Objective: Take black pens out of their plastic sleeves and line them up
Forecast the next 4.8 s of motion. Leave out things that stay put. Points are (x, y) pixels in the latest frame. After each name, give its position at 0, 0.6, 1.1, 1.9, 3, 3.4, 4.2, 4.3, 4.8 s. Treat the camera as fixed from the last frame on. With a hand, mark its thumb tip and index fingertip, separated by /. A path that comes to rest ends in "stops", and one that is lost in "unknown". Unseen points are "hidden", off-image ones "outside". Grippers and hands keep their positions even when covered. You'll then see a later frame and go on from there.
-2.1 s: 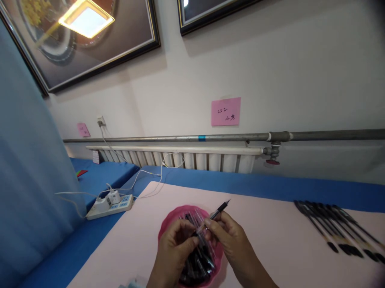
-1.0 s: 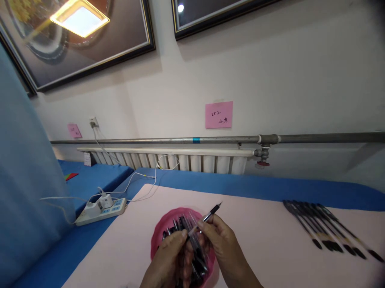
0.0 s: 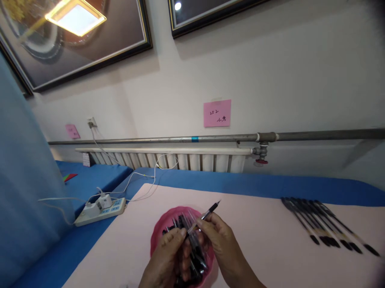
black gel pen: (202, 219) (212, 212) (214, 217) (209, 220) (206, 220) (206, 221) (206, 222) (203, 224) (195, 228)
left hand: (187, 225)/(189, 244) (156, 215)/(155, 220) (162, 231)/(167, 232) (166, 233)/(171, 231) (160, 235)/(166, 229) (160, 238)/(164, 237) (165, 238)/(169, 239) (167, 229)/(169, 232) (167, 219)/(168, 216)
right hand: (196, 216)/(199, 226) (208, 208)/(210, 217) (208, 210)/(213, 221) (202, 214)/(207, 224) (201, 216)/(204, 224) (201, 216)/(204, 225) (200, 217)/(202, 226) (198, 221)/(197, 228) (194, 230)/(183, 225)

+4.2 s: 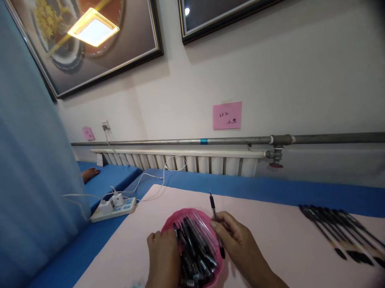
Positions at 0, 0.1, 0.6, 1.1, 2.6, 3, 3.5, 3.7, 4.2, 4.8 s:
black gel pen: (217, 226) (213, 227) (205, 231) (205, 235) (198, 240) (197, 239) (197, 237) (196, 238) (198, 239) (208, 219)
left hand: (174, 239)/(178, 240) (177, 230)/(179, 233) (178, 219)/(178, 217) (179, 223)/(182, 222) (183, 218)/(180, 223) stops
right hand: (211, 220)/(212, 229) (208, 224)/(207, 231) (204, 233)/(193, 227) (205, 235)/(196, 228) (195, 242)/(193, 244) (199, 244)/(195, 243) (201, 239)/(197, 246) (199, 243)/(194, 242) (199, 242)/(199, 251) (209, 222)/(203, 224)

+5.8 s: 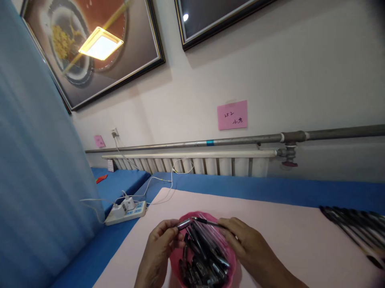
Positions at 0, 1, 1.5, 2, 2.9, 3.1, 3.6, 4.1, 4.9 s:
black gel pen: (217, 226) (262, 224) (319, 237) (340, 229) (336, 232) stops
black gel pen with clear barrel: hidden hidden hidden hidden hidden hidden (194, 224) (254, 254) (241, 268)
clear and black pen cap: (184, 224) (244, 211) (300, 219) (321, 213) hidden hidden hidden hidden hidden
left hand: (181, 225)/(180, 222) (191, 229)/(188, 223) unknown
right hand: (222, 229)/(212, 225) (269, 230)/(264, 234) (325, 251)/(329, 250) (361, 248)/(362, 252) (259, 257)/(261, 268) (260, 258)/(262, 270) (250, 255)/(252, 267) (254, 243)/(251, 261) (241, 272)/(244, 286)

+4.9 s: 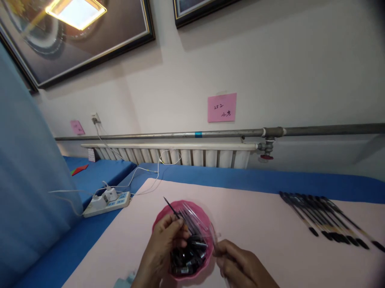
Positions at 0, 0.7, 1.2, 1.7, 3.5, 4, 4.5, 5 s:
black gel pen with clear barrel: (218, 250) (221, 257) (223, 263) (241, 229) (208, 254) (209, 256) (214, 252) (244, 226)
thin black ink refill: (174, 212) (183, 217) (203, 229) hidden hidden hidden hidden hidden
left hand: (184, 217)/(182, 224) (192, 219)/(189, 226) (203, 233)/(204, 231) (164, 218)/(166, 218) (192, 224)/(188, 224) (203, 230)/(202, 226) (211, 237)/(211, 245) (161, 206)/(161, 206)

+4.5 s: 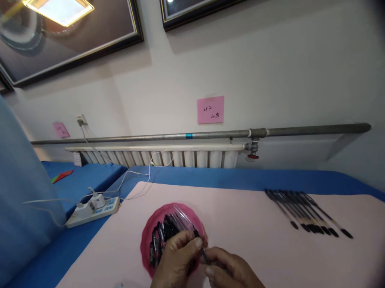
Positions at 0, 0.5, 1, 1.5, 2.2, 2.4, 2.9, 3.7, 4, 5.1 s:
black gel pen with clear barrel: (203, 254) (232, 225) (235, 225) (234, 224) (233, 225) (233, 225) (233, 225) (233, 226) (232, 225) (233, 232)
left hand: (201, 238)/(201, 246) (150, 211)/(151, 210) (151, 223)/(156, 221) (161, 239)/(168, 234) (151, 225)/(157, 219) (156, 227)/(162, 223) (164, 219)/(169, 211) (164, 221)/(170, 219) (168, 215)/(169, 210) (214, 254)/(210, 252)
right hand: (206, 267)/(203, 270) (227, 223)/(227, 228) (230, 225)/(230, 228) (229, 225)/(230, 229) (229, 227)/(230, 230) (229, 227)/(231, 230) (229, 227)/(231, 230) (230, 226)/(231, 231) (229, 226)/(232, 230) (226, 232)/(225, 233)

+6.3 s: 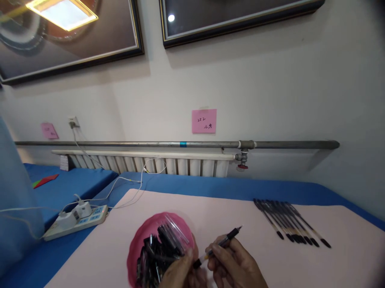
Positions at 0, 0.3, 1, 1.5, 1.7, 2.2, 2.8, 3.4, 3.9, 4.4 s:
black gel pen with clear barrel: (218, 245) (219, 245) (217, 246) (224, 239) (229, 238) (226, 240) (225, 238) stops
clear and black pen cap: hidden hidden hidden hidden hidden hidden (147, 240) (149, 230) (145, 233) (136, 225)
right hand: (213, 240)/(212, 248) (213, 239)/(213, 247) (213, 239)/(213, 247) (218, 231)/(219, 239) (222, 226)/(228, 242) (218, 228)/(227, 243) (221, 229)/(218, 234) (220, 232)/(215, 231) stops

